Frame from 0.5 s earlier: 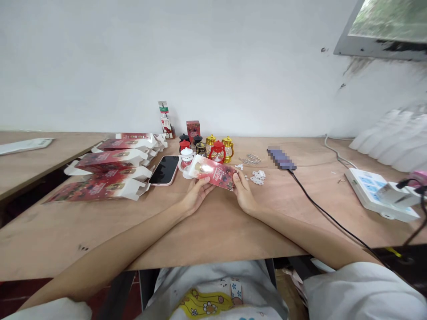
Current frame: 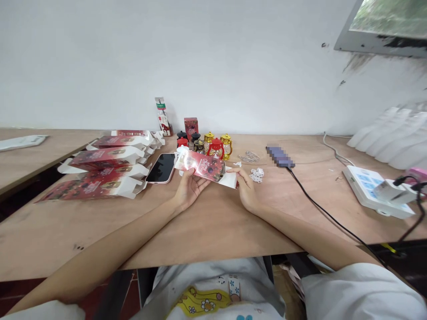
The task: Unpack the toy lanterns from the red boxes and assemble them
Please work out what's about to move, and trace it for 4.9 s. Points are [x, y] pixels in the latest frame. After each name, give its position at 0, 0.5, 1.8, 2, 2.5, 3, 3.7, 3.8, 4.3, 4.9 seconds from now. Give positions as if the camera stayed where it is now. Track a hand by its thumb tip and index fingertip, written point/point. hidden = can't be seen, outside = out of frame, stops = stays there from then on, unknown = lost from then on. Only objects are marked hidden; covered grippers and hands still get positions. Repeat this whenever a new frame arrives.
red lantern box: [202, 165] [204, 167] [174, 152] [166, 149] [167, 157] [156, 151] [158, 146] [161, 149] [141, 125] [86, 128]
black and gold toy lantern: hidden hidden [220, 176] [217, 174] [209, 176] stops
right hand: [236, 173]/[225, 171] [224, 179]/[223, 181] [236, 167]/[237, 166] [228, 158]/[228, 159] [218, 133]/[214, 134] [186, 171]/[190, 147] [188, 163]/[188, 150] [188, 163]/[189, 156] [233, 132]/[215, 119] [217, 170]/[209, 149]

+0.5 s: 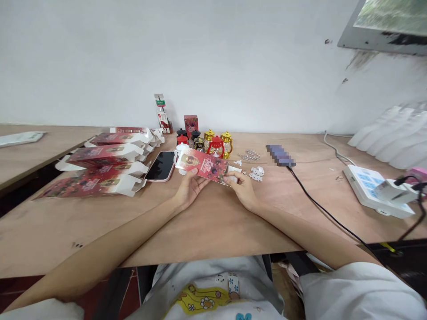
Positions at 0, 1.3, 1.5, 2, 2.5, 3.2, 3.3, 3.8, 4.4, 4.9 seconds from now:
red lantern box: [204, 165] [172, 150] [165, 146] [164, 154] [153, 148] [156, 142] [159, 146] [139, 121] [81, 123] [81, 123]
black and gold toy lantern: hidden [220, 174] [216, 172] [209, 174] [209, 174] [209, 174] [209, 174] [209, 174] [209, 174] [214, 180]
right hand: [224, 177]/[223, 179] [236, 165]/[238, 164] [228, 156]/[229, 157] [219, 130]/[214, 131] [186, 169]/[190, 144] [188, 161]/[187, 148] [188, 160]/[188, 153] [234, 129]/[216, 114] [217, 169]/[209, 147] [215, 183]/[211, 164]

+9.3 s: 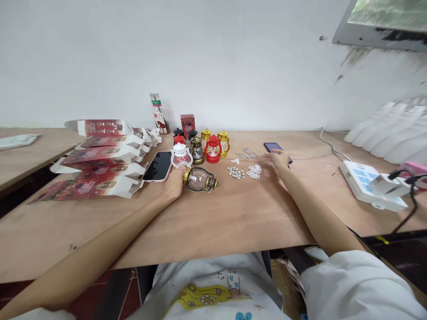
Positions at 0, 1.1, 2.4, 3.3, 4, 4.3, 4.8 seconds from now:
black and gold toy lantern: [199, 180] [200, 179] [203, 172] [217, 177] [216, 175] [231, 160] [255, 145]
left hand: [182, 167]/[187, 174] [183, 168]/[186, 175] [189, 169]/[191, 167] [212, 184]/[207, 178] [200, 176]/[199, 177] [201, 173]/[199, 177] [234, 159]/[234, 159]
right hand: [265, 155]/[271, 151] [269, 153]/[266, 151] [231, 160]/[228, 154] [226, 181]/[219, 163] [228, 182]/[224, 164] [241, 167]/[240, 153] [247, 153]/[254, 150]

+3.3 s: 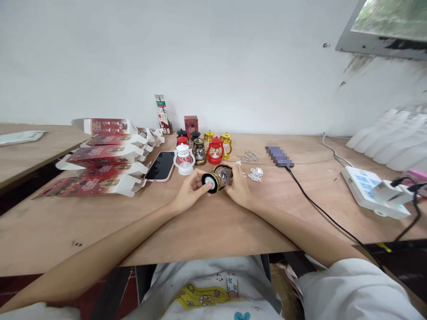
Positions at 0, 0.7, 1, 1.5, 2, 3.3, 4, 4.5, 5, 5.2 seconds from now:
black and gold toy lantern: [219, 178] [218, 176] [233, 162] [257, 148] [231, 168] [228, 174] [231, 169] [273, 144] [246, 160] [244, 162]
left hand: [214, 185]/[209, 179] [202, 176]/[201, 177] [203, 174]/[201, 178] [236, 161]/[236, 161] [218, 173]/[216, 167] [218, 179]/[216, 171] [215, 174]/[214, 174] [257, 174]/[258, 179] [237, 164]/[234, 171] [239, 164]/[232, 167]
right hand: [228, 183]/[222, 164] [230, 184]/[226, 166] [243, 169]/[242, 155] [249, 155]/[257, 152] [235, 173]/[236, 162] [240, 175]/[234, 164] [243, 172]/[238, 159] [267, 150]/[275, 148] [251, 164]/[248, 151] [250, 167]/[245, 152]

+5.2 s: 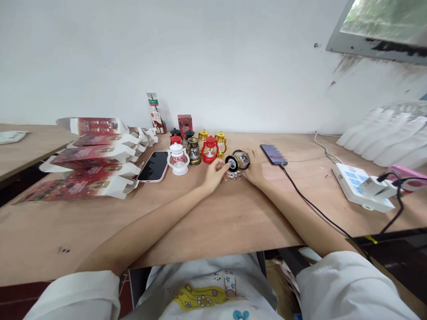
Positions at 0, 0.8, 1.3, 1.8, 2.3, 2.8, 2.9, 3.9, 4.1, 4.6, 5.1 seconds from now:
black and gold toy lantern: [238, 161] [235, 164] [234, 163] [235, 162] [235, 162] [237, 160] [238, 158] [185, 160] [185, 160] [185, 155] [185, 155]
left hand: [233, 163]/[226, 166] [227, 166]/[228, 166] [227, 167]/[228, 166] [228, 164]/[228, 165] [224, 166]/[226, 166] [223, 167]/[223, 162] [219, 166]/[221, 162] [217, 183]/[221, 182] [216, 182]/[220, 180] [215, 181]/[217, 179] [211, 178]/[214, 177]
right hand: [244, 165]/[240, 151] [242, 166]/[236, 153] [243, 166]/[236, 153] [243, 166]/[237, 154] [245, 167]/[238, 155] [247, 167]/[241, 153] [250, 165]/[244, 151] [194, 154]/[194, 147] [189, 153]/[197, 148] [192, 124]/[187, 116] [189, 128]/[189, 121]

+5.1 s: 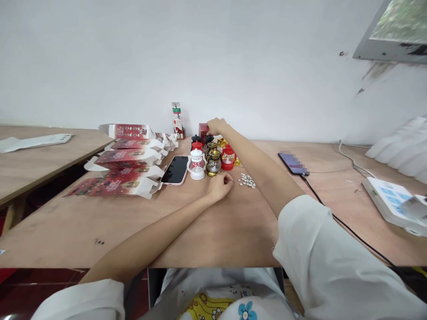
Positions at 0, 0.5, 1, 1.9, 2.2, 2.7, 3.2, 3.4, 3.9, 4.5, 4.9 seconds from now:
red lantern box: [205, 132] [205, 130] [239, 115] [217, 169] [219, 170] [224, 172] [218, 170] [216, 168] [220, 171] [215, 161] [209, 157]
left hand: [229, 184]/[233, 183] [227, 182]/[233, 180] [232, 179]/[235, 174] [223, 173]/[222, 172] [225, 176]/[223, 171] [228, 179]/[227, 173] [221, 172]/[222, 172] [219, 171]/[220, 171] [223, 177]/[224, 174] [218, 171]/[216, 161] [213, 165]/[206, 152]
right hand: [209, 134]/[209, 127] [204, 134]/[208, 122] [256, 111]/[257, 104] [239, 180]/[234, 173] [239, 181]/[235, 175] [239, 185]/[236, 178] [250, 180]/[254, 162] [248, 178]/[242, 169] [241, 179]/[241, 180] [241, 176]/[239, 178] [249, 170]/[246, 172]

